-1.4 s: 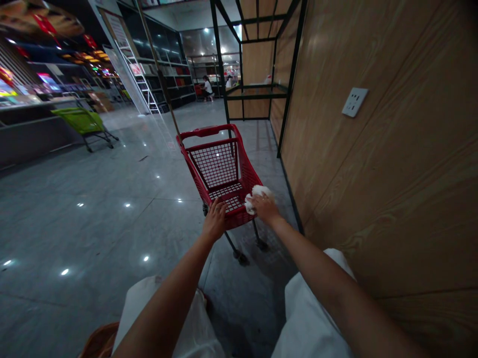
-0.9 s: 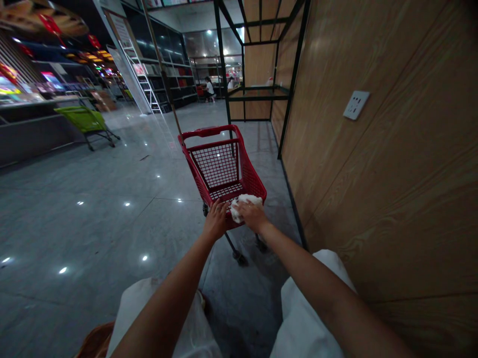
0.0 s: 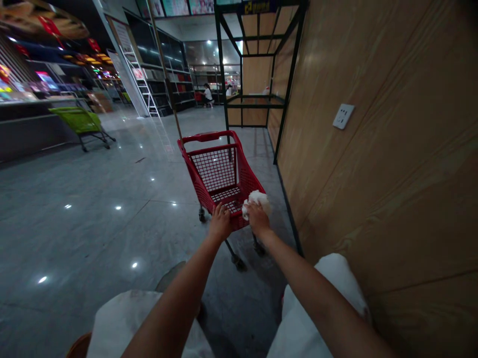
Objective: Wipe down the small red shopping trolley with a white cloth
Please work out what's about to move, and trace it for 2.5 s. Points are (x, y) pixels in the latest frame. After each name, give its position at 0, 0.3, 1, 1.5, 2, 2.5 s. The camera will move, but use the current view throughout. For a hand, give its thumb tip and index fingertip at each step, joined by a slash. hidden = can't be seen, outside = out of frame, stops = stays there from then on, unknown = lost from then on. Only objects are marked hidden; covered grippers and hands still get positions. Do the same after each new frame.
small red shopping trolley: (223, 188) (221, 191) (216, 205) (217, 205) (219, 206) (222, 207)
white cloth: (256, 204) (244, 214) (252, 229) (248, 232) (244, 237) (243, 242)
left hand: (231, 221)/(231, 214) (235, 229)/(232, 218) (221, 246)/(224, 241) (221, 248)/(224, 243) (226, 250)/(228, 243) (226, 252)/(229, 246)
right hand: (248, 212)/(242, 206) (240, 223)/(232, 216) (249, 236)/(240, 229) (245, 240)/(237, 233) (236, 246)/(228, 239) (236, 248)/(231, 239)

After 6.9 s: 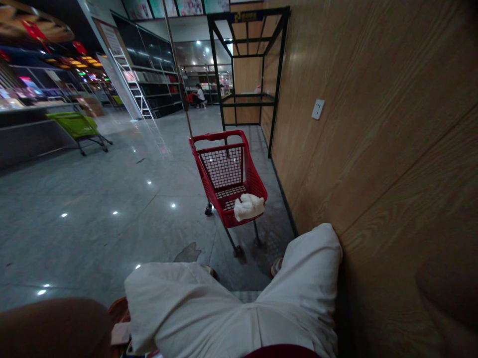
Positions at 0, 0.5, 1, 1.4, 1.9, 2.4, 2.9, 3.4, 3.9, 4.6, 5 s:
white cloth: (249, 207) (244, 206) (244, 213) (246, 211) (245, 212) (242, 214) (245, 212) (257, 209) (260, 208) (261, 209) (247, 214)

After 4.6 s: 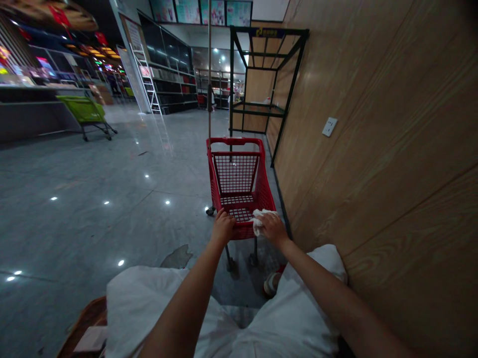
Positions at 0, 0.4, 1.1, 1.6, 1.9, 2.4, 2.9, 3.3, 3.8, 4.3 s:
white cloth: (261, 219) (247, 222) (255, 221) (246, 221) (262, 219) (261, 217) (250, 221) (259, 217) (261, 216) (256, 217)
right hand: (260, 224)/(255, 217) (245, 227)/(239, 219) (254, 228)/(247, 219) (239, 229)/(235, 218) (258, 225)/(255, 217) (255, 225)/(250, 216) (244, 230)/(239, 218) (250, 224)/(247, 216) (257, 224)/(254, 215) (254, 227)/(249, 214)

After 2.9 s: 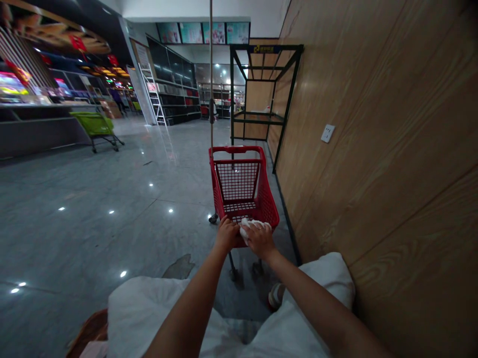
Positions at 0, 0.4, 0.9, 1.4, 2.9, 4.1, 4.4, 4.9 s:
white cloth: (252, 228) (262, 224) (263, 223) (259, 223) (263, 222) (257, 229) (247, 233) (247, 231)
right hand: (247, 237)/(242, 225) (252, 231)/(249, 223) (260, 231)/(256, 221) (257, 234)/(251, 221) (254, 232)/(253, 224) (253, 236)/(251, 227) (244, 236)/(241, 229) (243, 237)/(241, 227)

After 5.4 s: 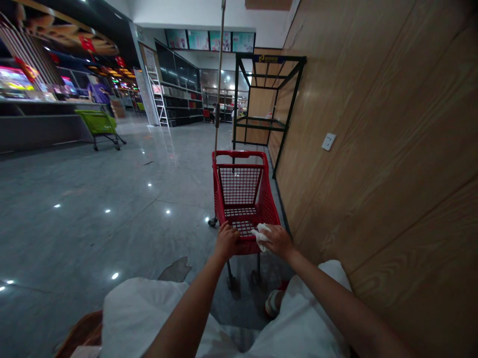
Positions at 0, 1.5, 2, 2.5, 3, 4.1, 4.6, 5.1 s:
small red shopping trolley: (242, 203) (257, 203) (263, 205) (268, 210) (268, 206) (268, 206) (267, 205) (258, 199)
white cloth: (261, 236) (250, 235) (257, 229) (269, 221) (263, 221) (247, 223) (278, 210) (262, 203)
left hand: (243, 244)/(240, 241) (247, 246)/(244, 237) (246, 251)/(237, 239) (243, 238)/(239, 235) (235, 230)/(237, 228) (236, 228)/(237, 227) (228, 225)/(230, 222) (217, 213)/(220, 210)
right hand: (260, 242)/(258, 231) (249, 242)/(243, 235) (255, 233)/(247, 229) (268, 223)/(264, 217) (259, 223)/(258, 214) (241, 228)/(242, 216) (274, 210)/(272, 203) (261, 203)/(258, 196)

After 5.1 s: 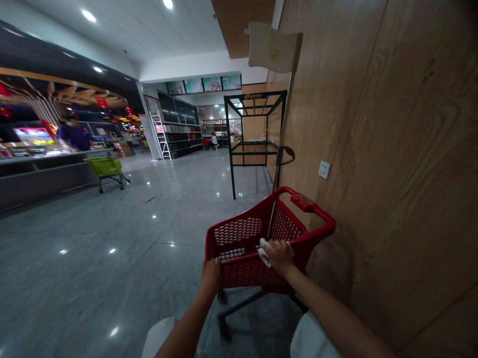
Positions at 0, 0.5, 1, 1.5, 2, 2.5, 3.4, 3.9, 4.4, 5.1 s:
small red shopping trolley: (263, 245) (256, 234) (251, 230) (253, 233) (255, 236) (257, 239) (253, 239) (249, 238) stops
white cloth: (267, 252) (261, 240) (254, 236) (233, 247) (281, 233) (253, 248) (252, 248) (261, 244) (259, 245) (236, 251)
left hand: (218, 270)/(221, 264) (220, 261)/(220, 248) (216, 252)/(218, 242) (218, 260)/(220, 249) (221, 264)/(219, 249) (242, 267)/(239, 250) (236, 266)/(236, 250) (237, 265)/(233, 248) (225, 266)/(226, 249) (227, 268)/(228, 251)
right hand: (266, 252)/(261, 242) (260, 239)/(254, 233) (252, 235)/(249, 231) (231, 249)/(230, 246) (276, 235)/(274, 225) (252, 250)/(247, 242) (249, 250)/(247, 243) (253, 247)/(256, 241) (256, 247)/(257, 239) (235, 253)/(234, 245)

